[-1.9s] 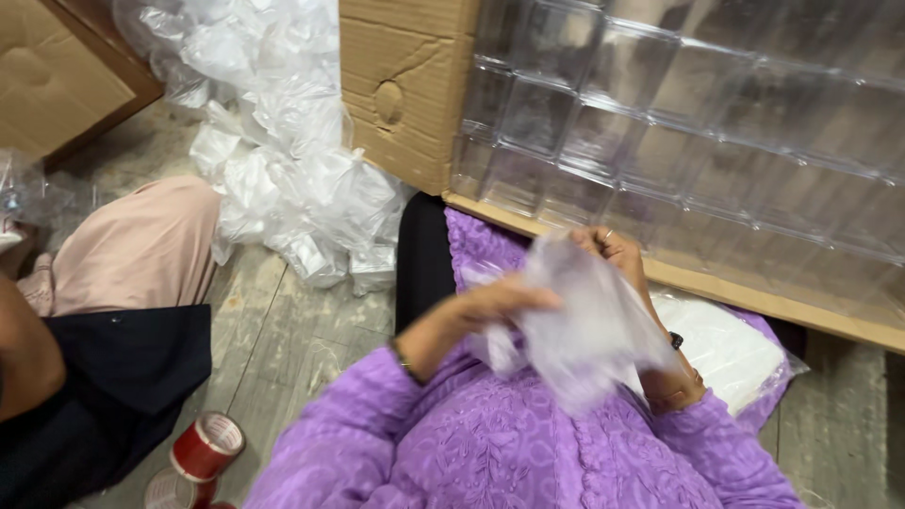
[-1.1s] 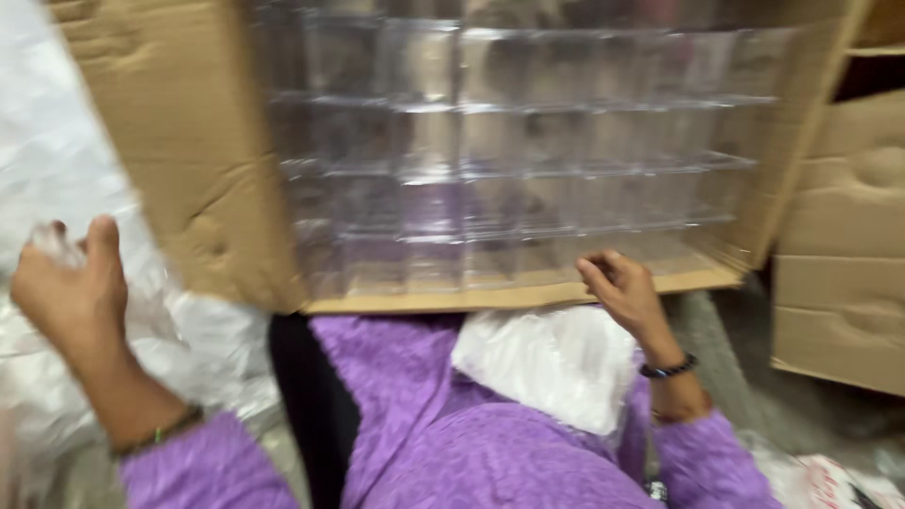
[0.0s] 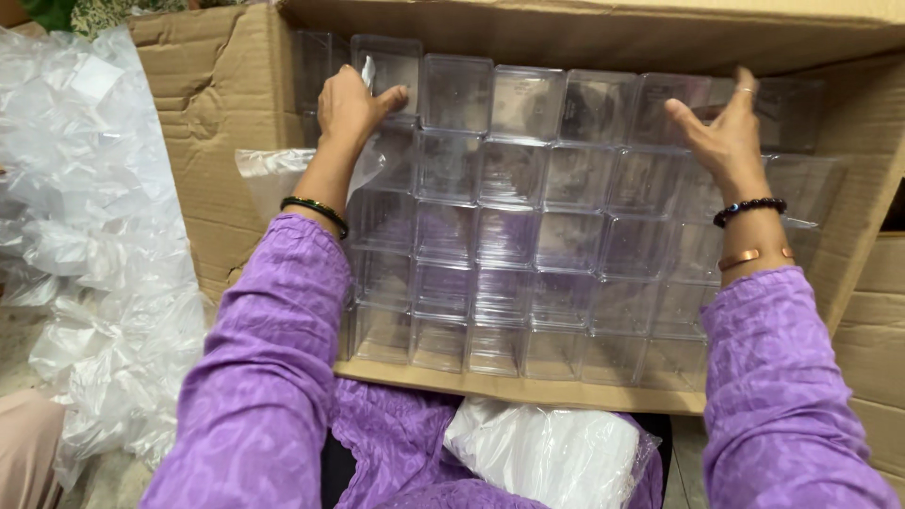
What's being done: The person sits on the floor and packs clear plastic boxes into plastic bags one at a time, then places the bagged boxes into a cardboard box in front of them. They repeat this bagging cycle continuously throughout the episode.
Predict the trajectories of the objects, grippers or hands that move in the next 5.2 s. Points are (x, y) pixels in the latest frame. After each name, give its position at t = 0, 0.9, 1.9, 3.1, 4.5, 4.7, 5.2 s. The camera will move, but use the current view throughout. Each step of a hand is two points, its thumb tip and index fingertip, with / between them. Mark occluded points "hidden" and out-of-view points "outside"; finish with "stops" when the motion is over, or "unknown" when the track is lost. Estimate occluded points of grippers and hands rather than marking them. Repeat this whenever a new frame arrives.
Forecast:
thin clear plastic bag: (290, 173) (283, 310) (308, 445) (354, 490) (362, 485) (368, 492) (377, 505)
clear plastic box: (386, 78) (371, 276) (402, 331) (392, 429) (424, 444) (427, 442) (433, 447)
clear plastic box: (457, 93) (443, 296) (463, 365) stops
row of clear plastic boxes: (597, 109) (614, 311) (590, 382) stops
left hand: (408, 94)/(358, 87) (400, 281)/(345, 261) (339, 379)/(328, 366) (380, 458)/(390, 362) (445, 469)/(441, 377) (442, 473)/(437, 379) (405, 467)/(444, 391)
right hand: (671, 108)/(747, 62) (676, 312)/(741, 263) (416, 368)/(382, 309) (472, 496)/(482, 401) (441, 504)/(452, 427) (445, 502)/(458, 423) outside/(445, 436)

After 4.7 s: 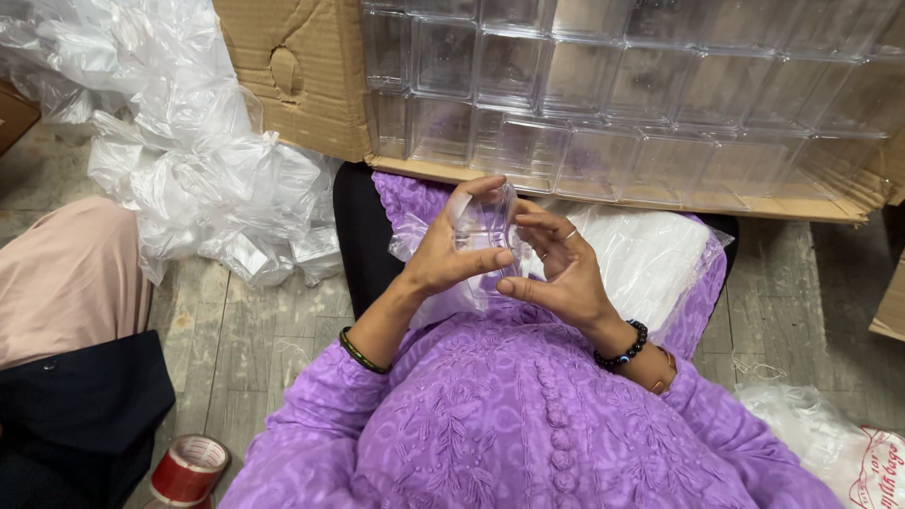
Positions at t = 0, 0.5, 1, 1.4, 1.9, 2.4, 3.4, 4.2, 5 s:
thin clear plastic bag: (431, 280) (441, 290) (422, 292) (420, 290) (416, 287) (424, 312) (410, 291) (419, 248) (449, 249)
clear plastic box: (488, 238) (494, 240) (491, 241) (489, 240) (492, 239) (473, 253) (454, 248) (443, 144) (471, 142)
left hand: (504, 261)/(496, 183) (470, 251)/(501, 197) (505, 291)/(502, 198) (502, 292)/(496, 187) (504, 300)/(501, 192) (476, 221)/(500, 207) (454, 268)/(437, 197) (386, 163)/(413, 153) (458, 195)/(455, 184)
right hand: (506, 288)/(519, 219) (511, 298)/(508, 226) (513, 250)/(534, 195) (505, 297)/(533, 225) (513, 302)/(540, 225) (508, 315)/(509, 201) (459, 294)/(454, 224) (459, 184)/(445, 136) (500, 189)/(493, 188)

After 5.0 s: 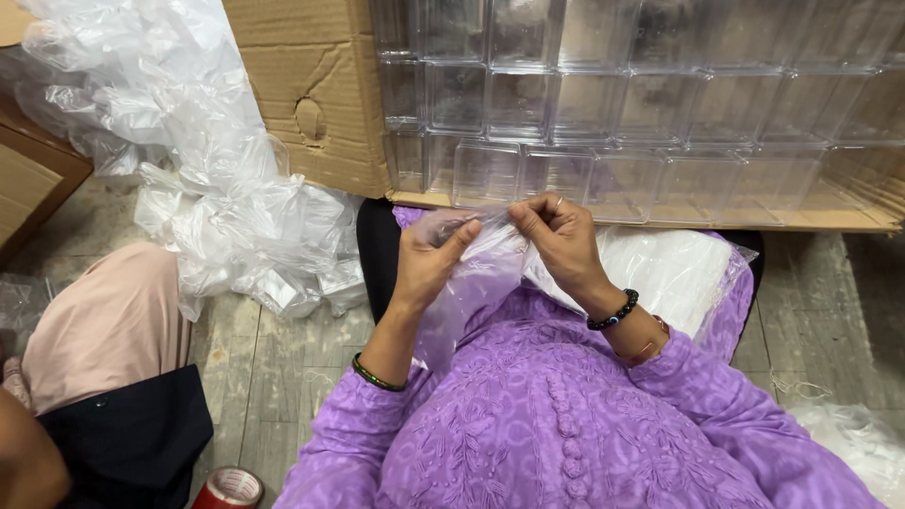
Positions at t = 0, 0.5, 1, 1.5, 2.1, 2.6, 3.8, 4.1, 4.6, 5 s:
thin clear plastic bag: (470, 276) (470, 289) (478, 285) (463, 216) (453, 219) (420, 283) hidden hidden hidden hidden
thin clear plastic bag: hidden hidden hidden hidden hidden (342, 298) (325, 140) (438, 206) (469, 220) (480, 244)
clear plastic box: (486, 174) (486, 174) (486, 174) (486, 174) (458, 201) (415, 280) hidden hidden hidden hidden
left hand: (476, 224)/(472, 213) (472, 228)/(476, 248) (484, 226)/(485, 255) (437, 186)/(447, 177) (427, 189)/(437, 177) (393, 257)/(402, 267) (296, 118)/(319, 113) (381, 159)/(400, 130) (460, 208)/(453, 167) (474, 216)/(480, 231)
right hand: (517, 216)/(509, 214) (509, 230)/(506, 234) (524, 226)/(516, 233) (521, 185)/(524, 170) (504, 170)/(509, 183) (449, 252)/(446, 251) (496, 242)/(495, 229) (445, 248)/(439, 230) (499, 213)/(494, 205) (523, 226)/(519, 233)

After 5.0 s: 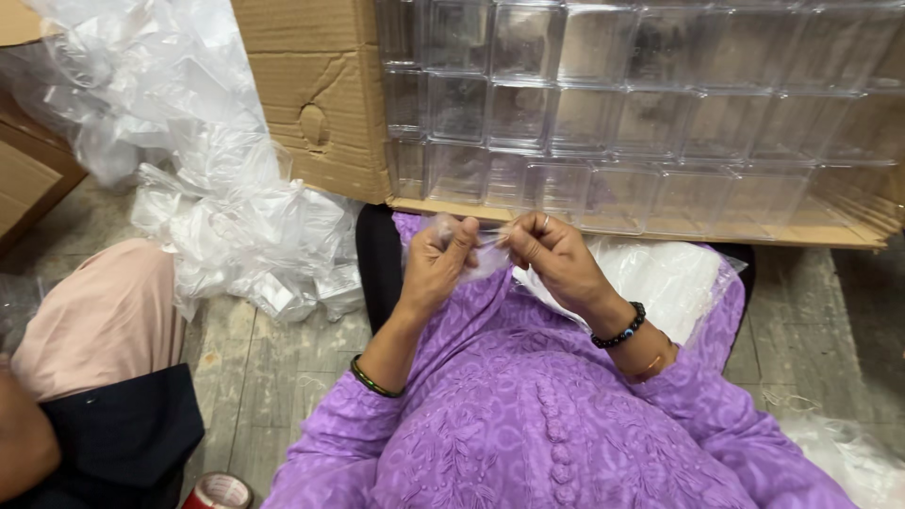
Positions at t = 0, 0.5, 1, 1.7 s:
thin clear plastic bag: (478, 252) (534, 311) (537, 161) (450, 327)
clear plastic box: (556, 191) (556, 191) (537, 197) (457, 349)
left hand: (472, 225)/(478, 240) (439, 296)/(459, 293) (504, 176)/(510, 171) (411, 287)/(428, 295)
right hand: (521, 236)/(516, 243) (625, 272)/(622, 270) (583, 181)/(579, 172) (440, 253)/(436, 262)

